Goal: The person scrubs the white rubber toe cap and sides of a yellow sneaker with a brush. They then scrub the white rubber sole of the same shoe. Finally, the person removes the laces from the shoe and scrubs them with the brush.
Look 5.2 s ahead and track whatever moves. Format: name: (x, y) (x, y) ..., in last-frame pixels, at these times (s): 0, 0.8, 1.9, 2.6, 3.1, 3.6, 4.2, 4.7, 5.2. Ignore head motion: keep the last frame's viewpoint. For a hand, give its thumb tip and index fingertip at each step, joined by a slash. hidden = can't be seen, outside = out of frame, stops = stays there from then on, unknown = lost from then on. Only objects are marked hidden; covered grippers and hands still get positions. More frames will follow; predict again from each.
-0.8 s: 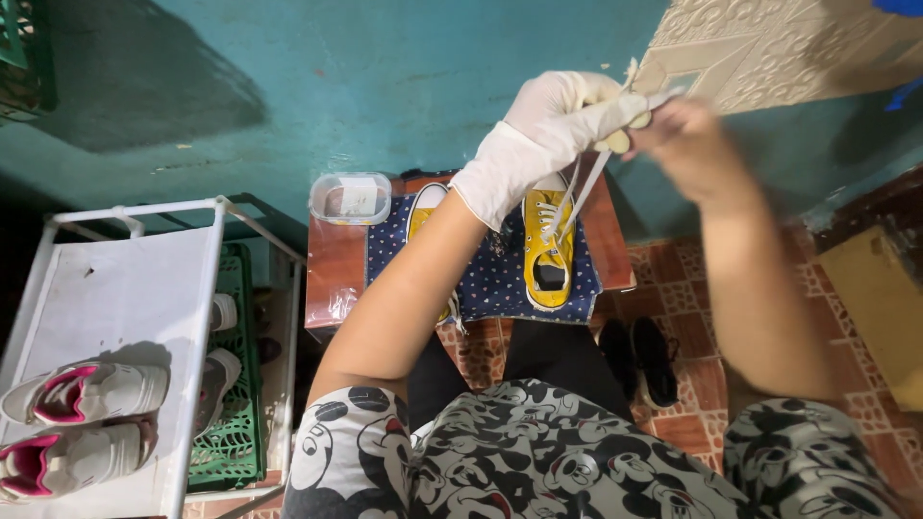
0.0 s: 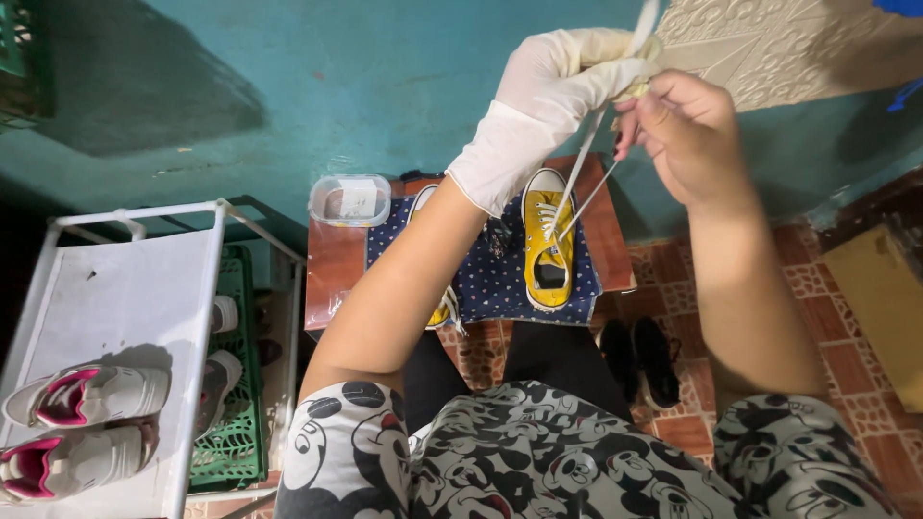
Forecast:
white shoelace: (580, 185) (582, 193) (586, 217) (587, 171) (549, 226) (550, 237) (550, 243) stops
left hand: (648, 70)/(657, 60) (620, 94)/(624, 62) (626, 138)/(591, 150) (549, 110)/(556, 101) (388, 179)/(386, 172) (394, 257)/(365, 230) (521, 241)/(513, 233) (508, 260)/(496, 236) (532, 312)/(537, 281)
right hand: (636, 102)/(625, 111) (647, 111)/(641, 104) (641, 173)/(592, 192) (653, 150)/(653, 156) (710, 232)/(710, 238) (674, 263)/(683, 252) (573, 255)/(575, 253) (592, 261)/(595, 255) (557, 313)/(558, 295)

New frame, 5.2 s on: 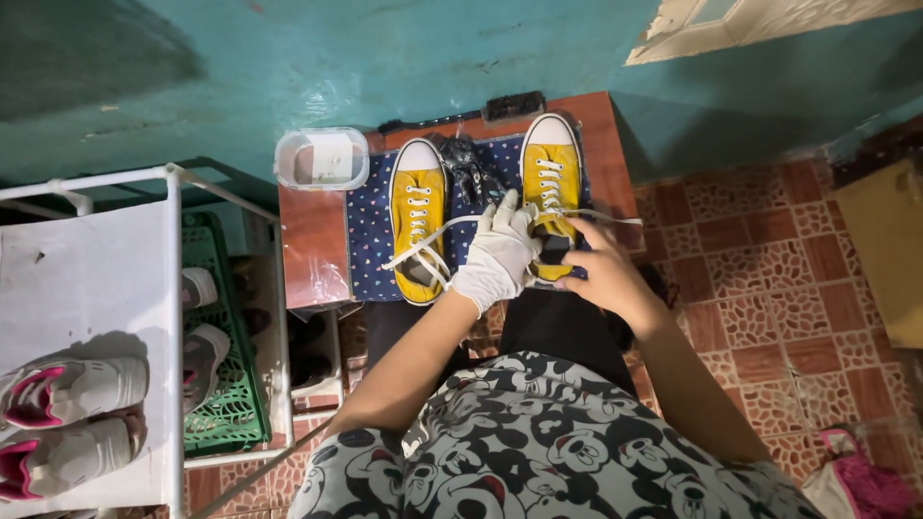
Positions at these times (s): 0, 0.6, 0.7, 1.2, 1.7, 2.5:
left hand: (532, 282)/(537, 247) (555, 266)/(552, 248) (557, 273)/(553, 251) (566, 278)/(559, 242) (548, 213)/(530, 203) (527, 232)/(520, 228)
right hand: (559, 285)/(560, 264) (558, 282)/(563, 259) (558, 283)/(566, 259) (570, 274)/(576, 250) (570, 226)/(571, 215) (595, 219)/(589, 215)

